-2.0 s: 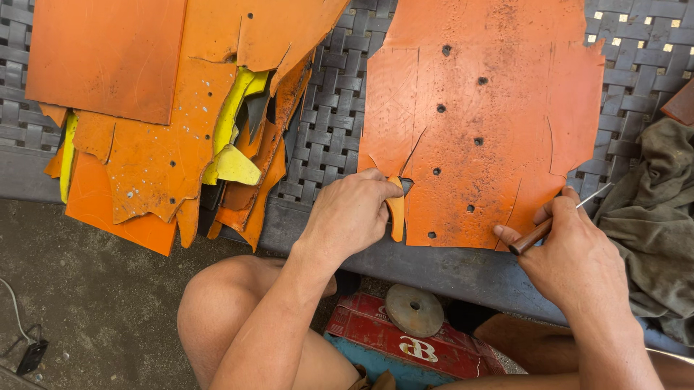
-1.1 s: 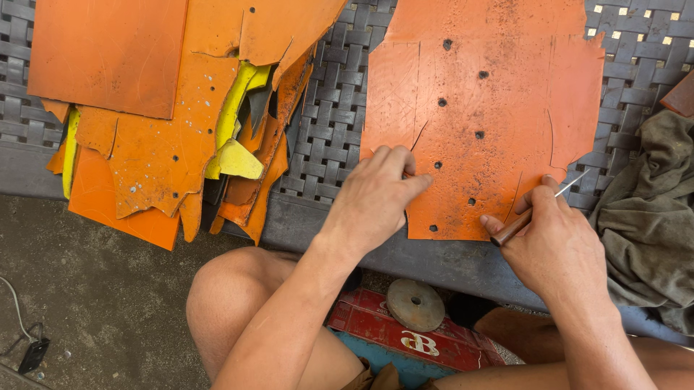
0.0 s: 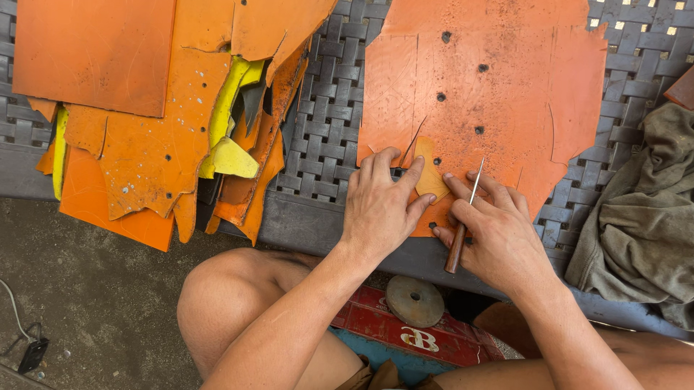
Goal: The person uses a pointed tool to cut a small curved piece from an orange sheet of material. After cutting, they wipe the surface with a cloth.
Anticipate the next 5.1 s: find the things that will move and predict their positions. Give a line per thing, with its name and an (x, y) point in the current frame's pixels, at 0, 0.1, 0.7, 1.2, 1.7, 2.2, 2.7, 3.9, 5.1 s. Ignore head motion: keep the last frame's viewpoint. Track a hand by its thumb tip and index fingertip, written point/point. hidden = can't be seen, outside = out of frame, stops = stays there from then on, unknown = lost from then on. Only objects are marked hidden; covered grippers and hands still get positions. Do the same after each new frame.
wooden-handled awl: (464, 220) (465, 220) (468, 218) (473, 216) (472, 217) (471, 220) (475, 215) (485, 213) (493, 170)
right hand: (438, 236)/(458, 221) (440, 235)/(460, 222) (439, 226)/(464, 222) (443, 221)/(468, 214) (442, 222)/(468, 213) (440, 226)/(467, 218) (444, 222)/(469, 215) (454, 217)/(471, 209) (463, 147)/(450, 154)

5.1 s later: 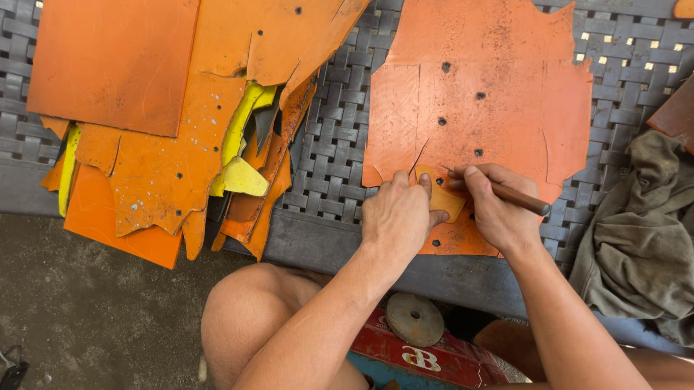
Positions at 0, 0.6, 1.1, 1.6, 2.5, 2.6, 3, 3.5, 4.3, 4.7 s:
small curved orange template: (441, 197) (441, 191) (445, 198) (451, 209) (416, 177) (412, 174) (420, 193) (461, 215) (440, 188) (441, 187)
wooden-handled awl: (499, 191) (488, 193) (544, 169) (499, 257) (447, 279) (459, 281) (583, 207) (413, 186) (434, 103) (445, 98)
left hand: (448, 220)/(423, 187) (447, 214)/(422, 181) (447, 221)/(419, 201) (446, 220)/(426, 204) (452, 196)/(453, 188) (453, 200)/(453, 188) (460, 196)/(458, 185) (460, 181)/(450, 171) (465, 180)/(447, 170) (465, 179)/(445, 170)
right hand: (471, 169)/(458, 174) (460, 171)/(451, 173) (508, 170)/(498, 185) (482, 219)/(478, 215) (426, 253)/(429, 246) (442, 258)/(437, 245) (511, 166)/(491, 160) (407, 212)/(418, 204) (407, 118)/(428, 132) (420, 112)/(440, 127)

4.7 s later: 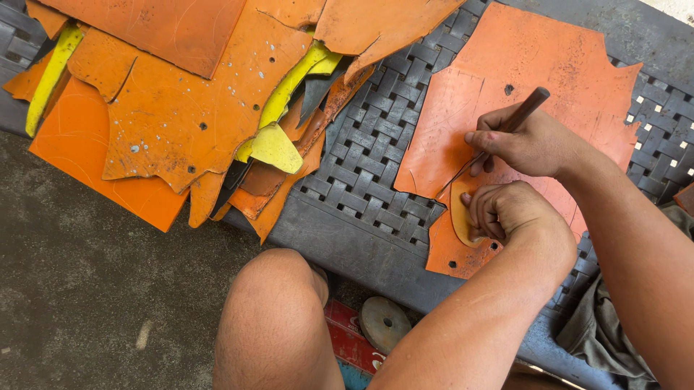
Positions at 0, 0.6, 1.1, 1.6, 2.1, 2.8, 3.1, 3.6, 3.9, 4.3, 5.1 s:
small curved orange template: (459, 216) (453, 212) (440, 262) (432, 260) (428, 245) (493, 281) (502, 280) (502, 268) stops
wooden-handled awl: (501, 132) (542, 158) (602, 339) (555, 318) (570, 303) (573, 302) (552, 298) (548, 286) stops
left hand: (484, 215)/(467, 200) (486, 211)/(464, 195) (451, 293)/(423, 248) (421, 244)/(408, 221) (429, 261)/(412, 230) (474, 285)/(482, 248) (481, 296)/(496, 265) (489, 286)/(506, 250) (484, 273)/(508, 243) (482, 276)/(507, 257) (482, 273)/(509, 256)
right hand: (471, 137)/(485, 158) (508, 155)/(521, 179) (568, 313)/(574, 309) (527, 312)/(551, 300) (541, 293)/(568, 288) (543, 291)/(570, 291) (526, 296)/(555, 284) (521, 284)/(553, 271) stops

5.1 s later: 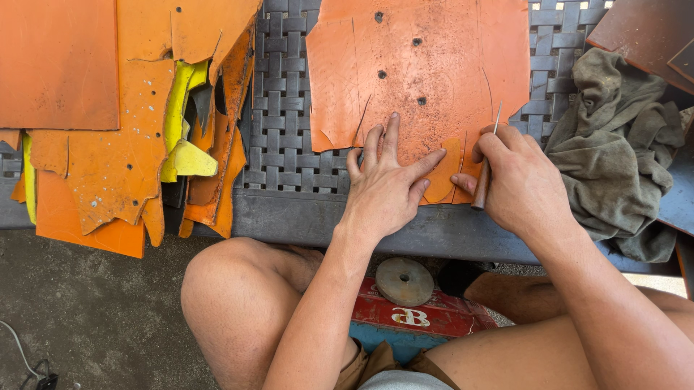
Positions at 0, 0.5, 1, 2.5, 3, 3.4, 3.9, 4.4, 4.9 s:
small curved orange template: (444, 173) (454, 166) (456, 167) (454, 163) (455, 161) (455, 161) (447, 169) (439, 177) (432, 184)
wooden-handled awl: (486, 166) (486, 167) (545, 166) (469, 251) (492, 243) (527, 229) (432, 252) (538, 266) (450, 122)
left hand: (424, 183)/(443, 157) (431, 184)/(433, 173) (424, 168)/(448, 140) (430, 173)/(430, 173) (424, 177)/(426, 173) (427, 176)/(425, 179) (451, 167)/(450, 170) (453, 176)/(450, 173) (448, 170)/(450, 185)
right hand: (457, 181)/(482, 150) (452, 181)/(483, 157) (527, 132)/(496, 137) (450, 225)/(436, 219) (465, 215)/(444, 211) (503, 197)/(482, 197) (412, 221)/(420, 210) (513, 212)/(513, 209) (409, 138)/(423, 158)

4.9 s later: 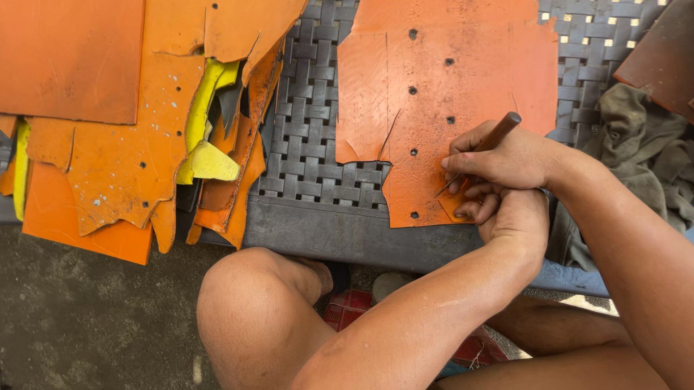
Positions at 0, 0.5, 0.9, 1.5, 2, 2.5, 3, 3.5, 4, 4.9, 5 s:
small curved orange template: (452, 204) (454, 205) (457, 203) (464, 194) (464, 193) (465, 190) (455, 197) (452, 197) (461, 192) stops
wooden-handled awl: (486, 146) (483, 145) (487, 146) (497, 109) (511, 99) (565, 120) (483, 142) (482, 141) (498, 102) (572, 128) (584, 144)
left hand: (469, 190)/(471, 206) (480, 187)/(482, 198) (475, 188)/(478, 196) (473, 188)/(483, 163) (471, 187)/(482, 163) (474, 189)/(484, 163) (472, 185)/(472, 200) (470, 184)/(477, 195) (466, 192)/(480, 164) (476, 193)/(481, 160) (496, 208)/(485, 181)
right hand: (442, 159)/(453, 179) (438, 157)/(447, 177) (442, 161)/(456, 181) (462, 128)/(474, 135) (475, 114)/(480, 131) (523, 119)/(519, 138) (440, 157)/(457, 176) (443, 155)/(459, 174) (459, 120)/(475, 137) (528, 125)/(525, 147) (544, 132)/(533, 151)

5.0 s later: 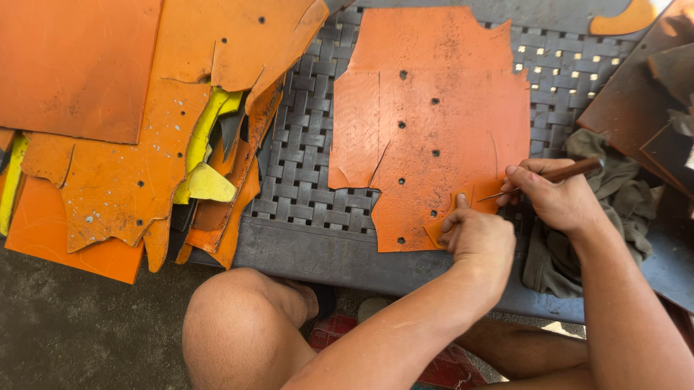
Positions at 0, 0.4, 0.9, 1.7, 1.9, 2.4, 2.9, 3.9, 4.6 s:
large orange sheet with holes: (433, 127) (433, 127) (433, 127) (433, 127) (433, 127) (433, 127) (433, 127) (428, 127) (100, 68)
small curved orange template: (446, 218) (392, 239) (391, 206) (436, 239) (464, 208) (385, 173) (351, 197) (299, 234) (299, 234)
wooden-handled awl: (548, 179) (613, 300) (570, 291) (549, 283) (544, 281) (546, 289) (552, 295) (572, 221) (567, 208)
left hand: (473, 233)/(463, 209) (383, 278)/(388, 241) (384, 250)/(393, 206) (434, 229)/(439, 210) (457, 223)/(464, 210) (367, 171)/(381, 151) (363, 212)/(344, 215) (371, 240)/(368, 217) outside
right hand: (514, 167)/(506, 183) (572, 270)/(566, 256) (526, 280)/(536, 257) (514, 275)/(523, 254) (512, 272)/(520, 255) (513, 281)/(519, 271) (514, 285)/(521, 274) (528, 203)/(535, 206) (526, 188)/(550, 192)

